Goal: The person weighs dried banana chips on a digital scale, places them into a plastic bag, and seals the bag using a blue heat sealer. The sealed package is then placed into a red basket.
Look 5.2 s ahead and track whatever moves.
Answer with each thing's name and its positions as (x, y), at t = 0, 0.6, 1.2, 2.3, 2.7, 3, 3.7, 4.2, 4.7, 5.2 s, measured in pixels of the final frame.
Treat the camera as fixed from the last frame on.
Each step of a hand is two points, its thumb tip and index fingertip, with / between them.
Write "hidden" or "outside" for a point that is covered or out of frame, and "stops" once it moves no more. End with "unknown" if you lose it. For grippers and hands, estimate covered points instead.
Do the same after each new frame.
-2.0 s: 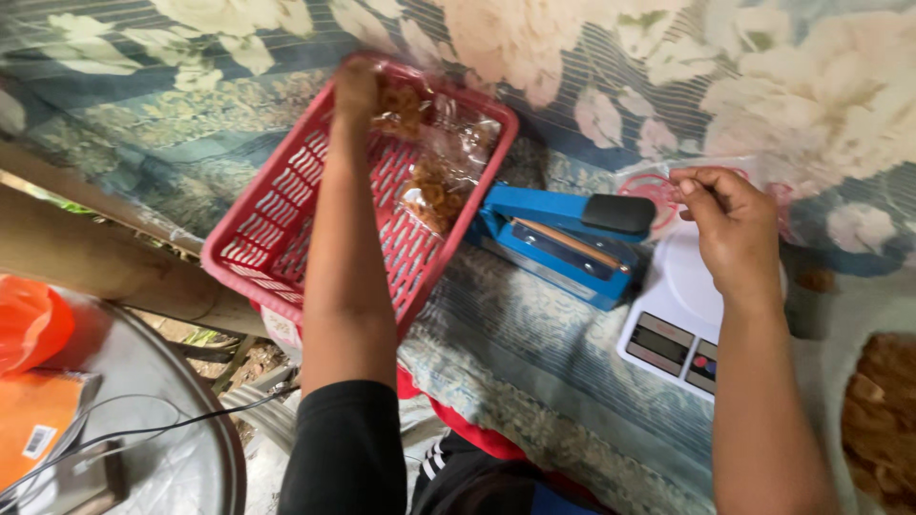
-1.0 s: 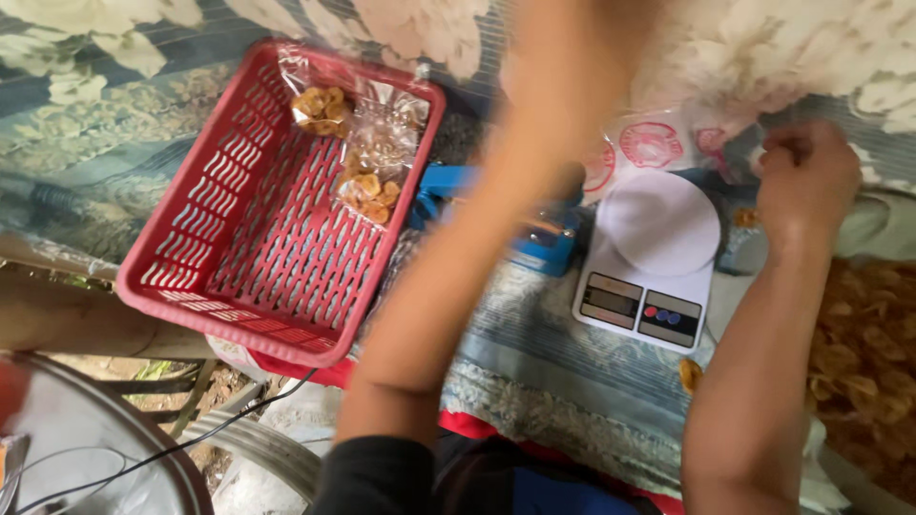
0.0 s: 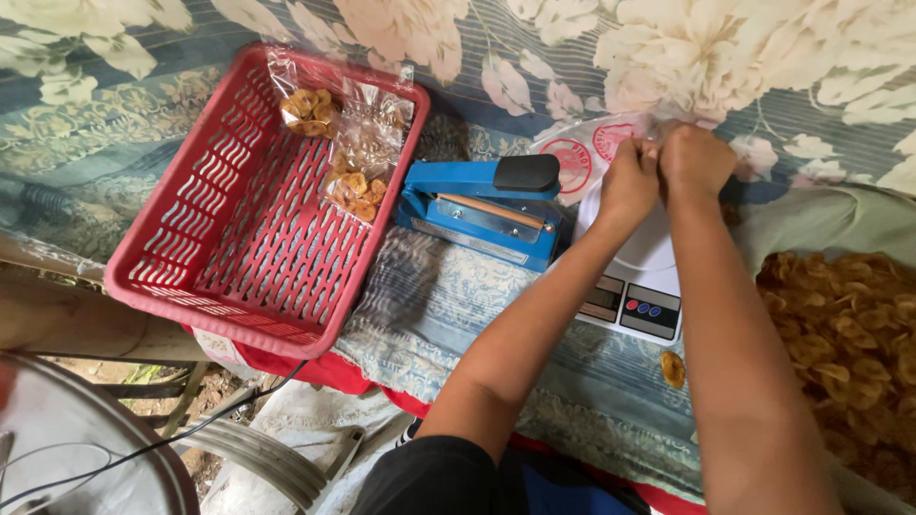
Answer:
small clear plastic bag: (661, 126) (658, 118) (711, 104) (743, 118) (776, 133) (806, 146) (722, 244) (741, 221) (763, 215) (790, 219)
left hand: (652, 147)/(648, 148) (643, 136)/(620, 108) (667, 144)/(666, 100) (703, 134)/(705, 98) (713, 132)/(693, 89) (716, 164)/(704, 129) (729, 201)/(737, 204) (752, 215)/(733, 181) (754, 229)/(769, 164) (781, 246)/(812, 234)
right hand: (677, 141)/(682, 147) (668, 138)/(670, 140) (732, 119)/(741, 113) (775, 126)/(778, 118) outside (845, 209)/(892, 199) (764, 212)/(760, 222) (779, 232)/(793, 217) (797, 201)/(802, 191) (823, 202)/(849, 201)

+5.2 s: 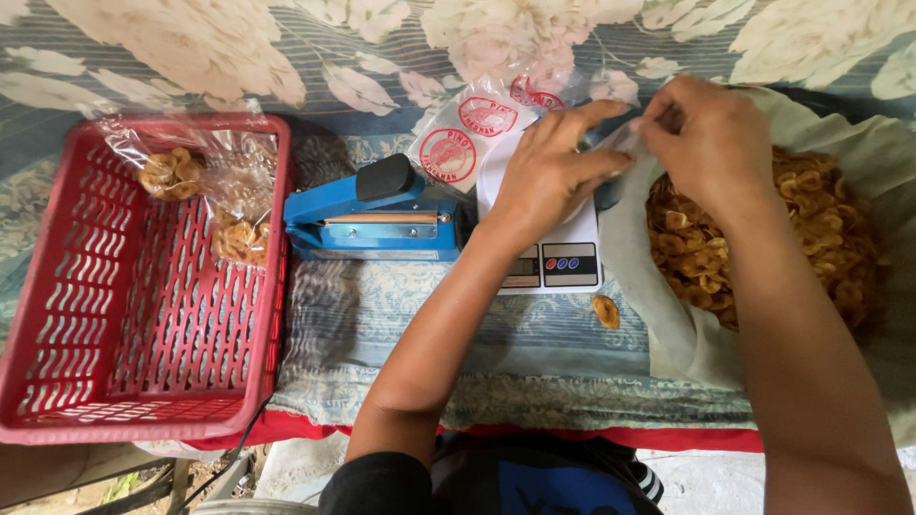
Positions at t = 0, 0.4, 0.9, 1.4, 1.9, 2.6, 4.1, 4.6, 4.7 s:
small clear plastic bag: (613, 150) (629, 140) (614, 150) (614, 158) (630, 147) (631, 147) (596, 138) (609, 141) (610, 140)
dried banana chip: hidden hidden hidden hidden hidden (745, 142) hidden (610, 139) (609, 137)
left hand: (610, 179)/(627, 161) (613, 147)/(613, 103) (610, 128)/(604, 117) (589, 135)/(586, 140) (622, 117)/(615, 116) (619, 110)/(609, 110) (591, 92)/(581, 92) (611, 101)/(600, 96) (608, 97)/(599, 96)
right hand: (637, 124)/(657, 116) (652, 122)/(669, 107) (607, 186)/(619, 121) (786, 133)/(810, 117) (760, 208)/(775, 173) (753, 143)/(741, 132) (742, 198)/(752, 178) (736, 181)/(739, 171) (741, 175)/(739, 166)

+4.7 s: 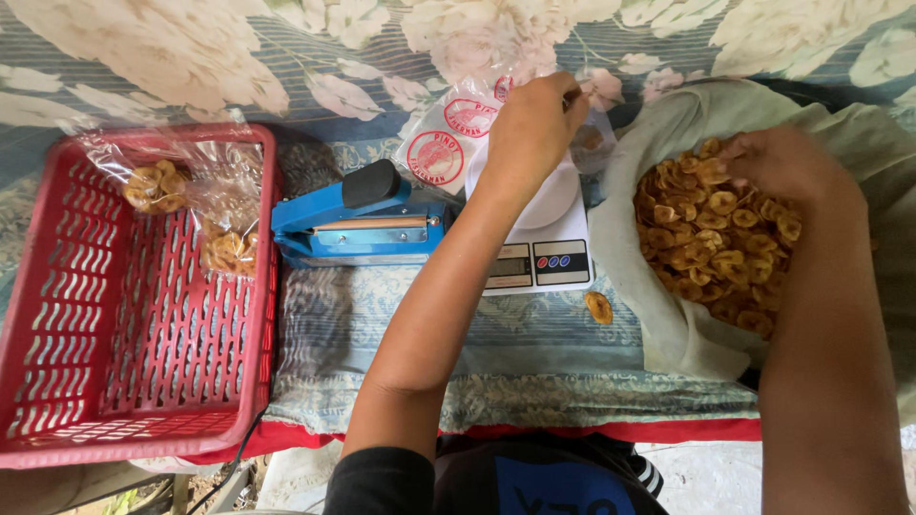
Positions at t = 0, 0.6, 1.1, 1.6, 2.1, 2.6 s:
dried banana chip: (587, 139) (597, 147) (557, 162) hidden hidden hidden
dried banana chip: (713, 170) (702, 110) hidden hidden hidden hidden
left hand: (583, 99)/(575, 99) (584, 100)/(578, 102) (568, 89)/(561, 92) (569, 86)/(564, 90) (586, 101)/(582, 103) (589, 102)/(585, 100)
right hand: (720, 171)/(718, 162) (714, 123)/(726, 113) (598, 128)/(594, 115) (634, 100)/(620, 92) (719, 184)/(712, 156) (719, 157)/(719, 152)

